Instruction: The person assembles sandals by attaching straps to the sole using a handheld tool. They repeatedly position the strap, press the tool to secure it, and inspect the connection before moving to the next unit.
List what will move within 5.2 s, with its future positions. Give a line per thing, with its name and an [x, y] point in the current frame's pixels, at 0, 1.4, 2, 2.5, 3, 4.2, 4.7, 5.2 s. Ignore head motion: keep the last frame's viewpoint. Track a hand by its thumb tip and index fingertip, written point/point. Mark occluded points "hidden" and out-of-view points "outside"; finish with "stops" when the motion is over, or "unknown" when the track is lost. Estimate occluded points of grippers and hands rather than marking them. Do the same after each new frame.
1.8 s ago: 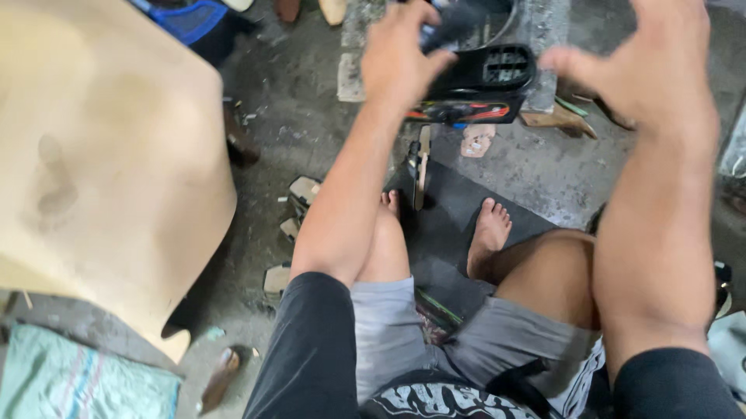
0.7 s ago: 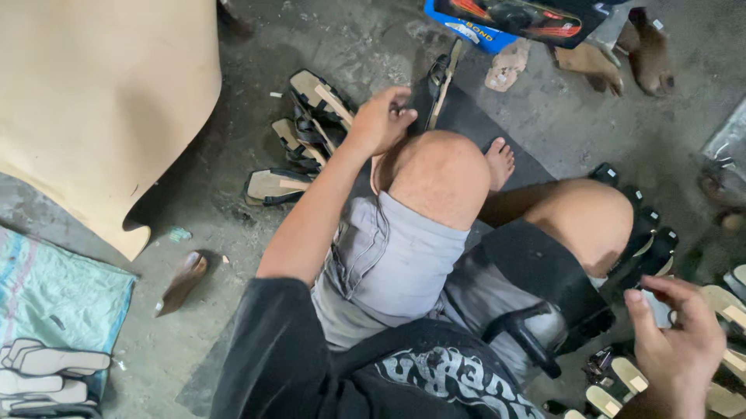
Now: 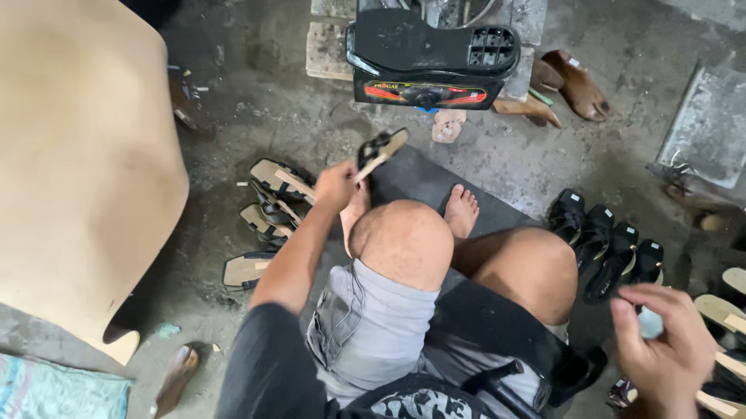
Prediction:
black woven-strap sandal: [379, 155] hidden hidden [530, 85] [469, 261] [477, 321] [455, 341] [459, 331]
black rubber outsole: [507, 332] [507, 332] [507, 332] [507, 332] [507, 332] [487, 364] [481, 343] [468, 348]
left hand: [353, 176]/[355, 170] [490, 151]/[494, 125] [489, 160]/[485, 122] [467, 88]/[425, 32] [463, 221]/[460, 176] [450, 312]/[481, 274] [430, 317]/[480, 278] [474, 335]/[478, 285]

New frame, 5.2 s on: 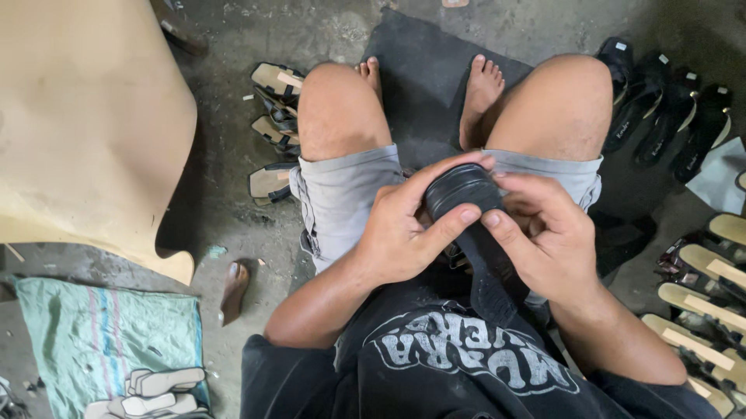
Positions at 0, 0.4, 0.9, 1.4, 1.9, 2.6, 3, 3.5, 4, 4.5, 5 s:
black woven-strap sandal: [457, 209] [470, 211] [522, 162] [510, 161] [496, 171] [474, 175] [475, 177] [490, 192] [493, 176] [498, 170] [510, 159]
black rubber outsole: [480, 233] [465, 225] [530, 197] [521, 190] [499, 186] [463, 182] [461, 183] [476, 187] [476, 168] [474, 168] [487, 163]
left hand: [473, 210]/[477, 152] [429, 179]/[430, 135] [466, 250]/[462, 212] [478, 231]/[471, 231] [480, 203]/[477, 165] [456, 166]/[460, 137] [455, 154]/[461, 136] [389, 158]/[379, 137] [533, 198]/[546, 173] [536, 190]/[549, 173] [531, 173]/[535, 159]
right hand: [491, 217]/[503, 178] [494, 255]/[499, 216] [587, 168]/[597, 161] [560, 161]/[585, 148] [538, 173]/[549, 157] [522, 166]/[534, 146] [517, 155]/[537, 138] [534, 213]/[562, 185] [528, 204]/[555, 172] [539, 197]/[554, 173] [572, 195]/[573, 165]

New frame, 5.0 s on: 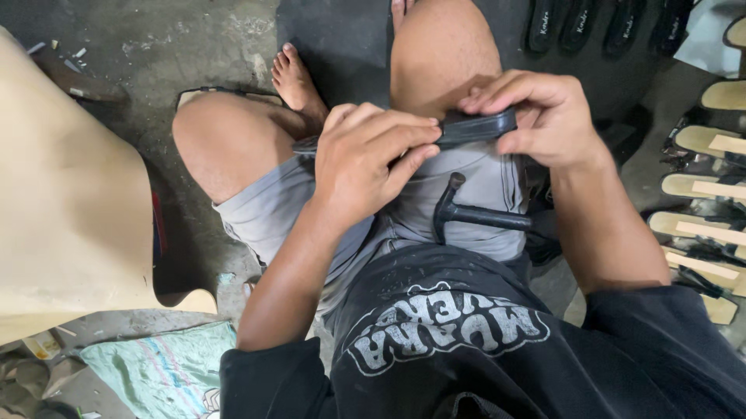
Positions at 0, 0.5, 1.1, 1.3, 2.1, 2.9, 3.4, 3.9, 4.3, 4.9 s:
black woven-strap sandal: [414, 137] [428, 127] [473, 187] [452, 183] [404, 178] [414, 184] [389, 113] [350, 80] [361, 118] [372, 186]
black rubber outsole: [417, 132] [432, 121] [467, 171] [445, 168] [404, 166] [405, 156] [375, 107] [356, 93] [365, 127] [374, 192]
left hand: [436, 149]/[433, 133] [445, 141]/[439, 124] [403, 258]/[370, 218] [380, 281]/[333, 233] [391, 208]/[352, 190] [338, 264]/[362, 205] [265, 199]/[285, 149] [371, 156]/[323, 113] [375, 154]/[349, 121] [335, 155]/[328, 116]
right hand: [500, 149]/[492, 113] [533, 126]/[517, 90] [429, 300]/[412, 245] [398, 292]/[374, 249] [391, 197]/[387, 179] [400, 220]/[401, 198] [455, 257]/[454, 240] [388, 126]/[378, 88] [399, 139]/[385, 135] [416, 192]/[407, 185]

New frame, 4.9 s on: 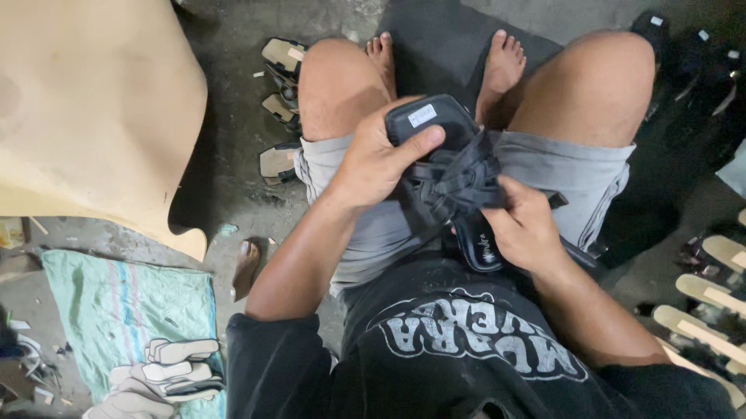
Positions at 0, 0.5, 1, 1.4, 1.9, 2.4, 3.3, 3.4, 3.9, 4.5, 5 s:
black woven-strap sandal: [449, 180] [433, 174] [442, 179] [443, 178] [441, 175] [445, 178] [445, 192] [448, 191] [464, 165] [468, 177] [473, 189]
black rubber outsole: [449, 186] [443, 176] [459, 180] [459, 179] [456, 176] [460, 179] [460, 194] [463, 192] [478, 167] [483, 179] [489, 188]
black-handled cobbler's hammer: [574, 250] [541, 217] [534, 223] [519, 223] [524, 207] [537, 191] [544, 181] [540, 175] [589, 169] [601, 207] [593, 221]
left hand: [443, 135]/[442, 100] [456, 197]/[416, 76] [447, 242]/[454, 126] [452, 241]/[457, 126] [451, 222]/[450, 132] [450, 211]/[453, 139] [451, 195]/[447, 114] [450, 193]/[446, 117] [465, 183]/[466, 116] [479, 204]/[480, 147] [484, 211]/[491, 174]
right hand: [481, 202]/[472, 194] [529, 253]/[501, 209] [501, 249]/[496, 232] [479, 248]/[476, 232] [478, 231]/[478, 215] [481, 221]/[479, 205] [489, 211]/[487, 194] [490, 205]/[488, 187] [515, 197]/[515, 177] [512, 219]/[514, 200] [513, 220]/[519, 200]

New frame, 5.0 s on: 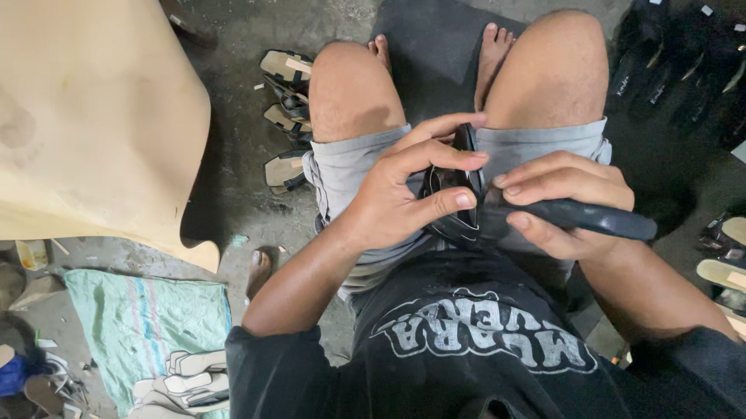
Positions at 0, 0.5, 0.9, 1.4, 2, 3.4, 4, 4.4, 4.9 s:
black woven-strap sandal: [460, 186] [463, 188] [451, 185] [455, 185] [446, 212] [445, 202] [449, 192] [442, 182] [447, 192]
black rubber outsole: [477, 184] [481, 186] [468, 182] [476, 185] [463, 216] [450, 203] [456, 193] [452, 179] [456, 190]
black-handled cobbler's hammer: [565, 214] [593, 201] [552, 184] [581, 190] [541, 237] [528, 239] [547, 248] [527, 270] [533, 257]
left hand: [473, 207]/[478, 169] [482, 202]/[484, 154] [470, 172]/[472, 102] [475, 209]/[489, 133] [462, 242]/[480, 185] [457, 260]/[473, 196] [469, 241]/[486, 194] [457, 212]/[407, 124] [460, 260]/[469, 166]
right hand: [504, 214]/[509, 194] [519, 209]/[519, 184] [505, 192]/[505, 171] [525, 207]/[521, 181] [495, 246]/[491, 229] [488, 260]/[477, 244] [494, 263]/[491, 228] [470, 261]/[498, 230] [490, 266]/[492, 250]

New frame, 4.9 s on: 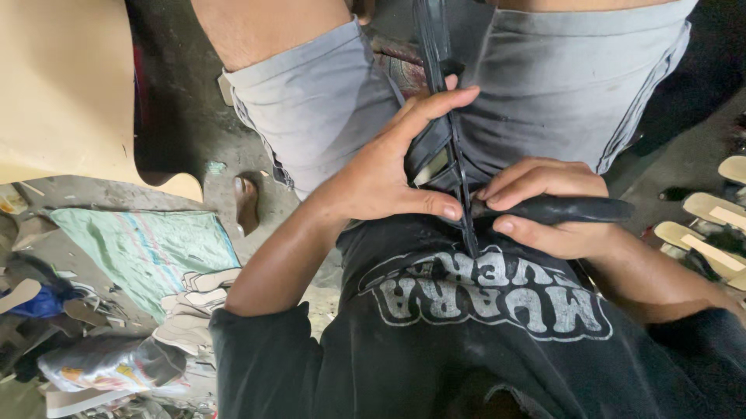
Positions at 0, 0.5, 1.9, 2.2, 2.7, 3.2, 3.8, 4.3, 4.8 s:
black woven-strap sandal: [441, 134] [440, 139] [446, 152] [447, 157] [458, 161] [462, 151] [461, 149] [483, 162] [488, 164]
black rubber outsole: [452, 130] [452, 137] [461, 150] [462, 152] [473, 158] [476, 148] [475, 147] [504, 159] [513, 162]
black-handled cobbler's hammer: [551, 209] [555, 206] [563, 184] [571, 171] [577, 174] [613, 177] [582, 167] [615, 211] [634, 221]
left hand: [460, 220]/[470, 95] [456, 212]/[463, 114] [444, 186]/[431, 67] [437, 172]/[420, 62] [449, 174]/[435, 69] [451, 163]/[439, 46] [451, 140]/[449, 52] [481, 161]/[485, 82] [494, 168]/[515, 76]
right hand: [497, 221]/[500, 203] [492, 217]/[491, 196] [492, 204]/[492, 184] [501, 187]/[504, 166] [499, 188]/[495, 167] [523, 191]/[525, 163] [506, 173]/[510, 146] [531, 187]/[561, 158] [530, 173]/[562, 136]

